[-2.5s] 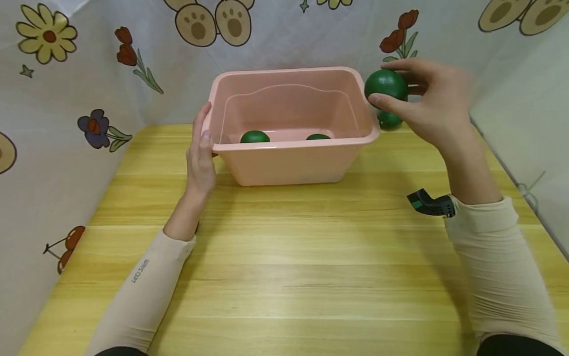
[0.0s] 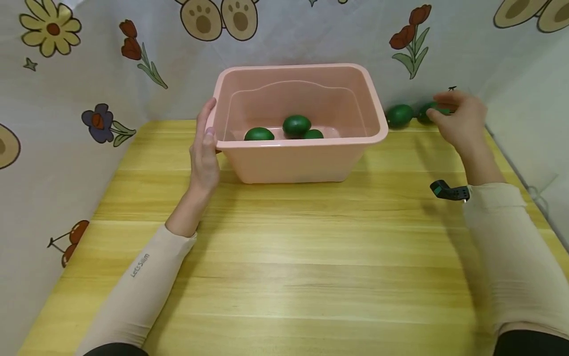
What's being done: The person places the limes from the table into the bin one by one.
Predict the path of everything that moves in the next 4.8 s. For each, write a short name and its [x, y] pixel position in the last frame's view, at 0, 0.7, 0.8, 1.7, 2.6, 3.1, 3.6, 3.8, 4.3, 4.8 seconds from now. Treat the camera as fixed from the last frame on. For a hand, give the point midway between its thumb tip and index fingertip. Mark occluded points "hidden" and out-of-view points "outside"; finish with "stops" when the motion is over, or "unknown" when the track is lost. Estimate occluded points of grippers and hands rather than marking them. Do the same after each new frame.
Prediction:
green lime: [432, 113] [432, 113] [432, 112] [430, 119] [426, 130] [429, 111] [407, 86] [384, 85] [352, 105] [324, 136]
right hand: [438, 100] [444, 101] [440, 102] [432, 113] [428, 124] [430, 105] [408, 80] [385, 81] [352, 106] [360, 97]

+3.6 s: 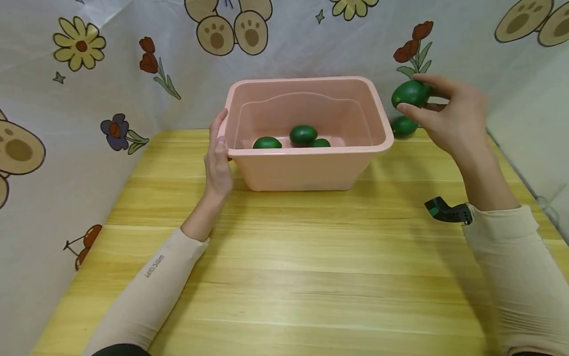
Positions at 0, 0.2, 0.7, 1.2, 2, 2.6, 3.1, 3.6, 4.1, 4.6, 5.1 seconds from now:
green lime: [411, 96] [389, 95] [358, 115] [331, 144] stops
right hand: [412, 91] [390, 92] [359, 115] [366, 107] [415, 99] [420, 107] [422, 111] [404, 120] [401, 127] [401, 129] [408, 115]

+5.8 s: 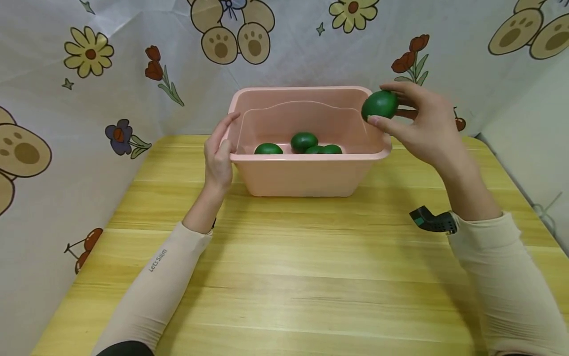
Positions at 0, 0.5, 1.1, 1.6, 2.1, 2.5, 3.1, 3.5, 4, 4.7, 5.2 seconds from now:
green lime: [380, 107] [348, 138] [354, 152] stops
left hand: [238, 128] [237, 127] [237, 127] [238, 127] [236, 122] [217, 106] [199, 98] [191, 99] stops
right hand: [381, 104] [354, 130] [378, 117] [412, 119] [435, 118] [452, 110] unknown

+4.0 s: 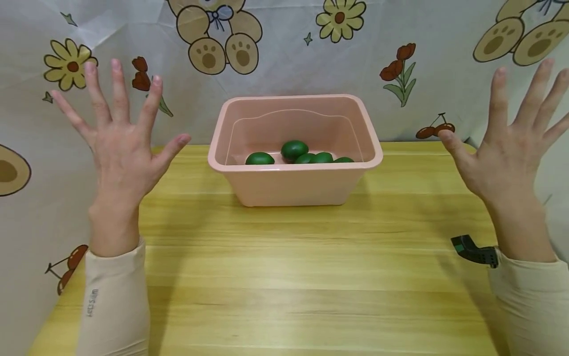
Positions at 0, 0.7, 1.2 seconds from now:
right hand: [472, 106] [459, 112] [460, 112]

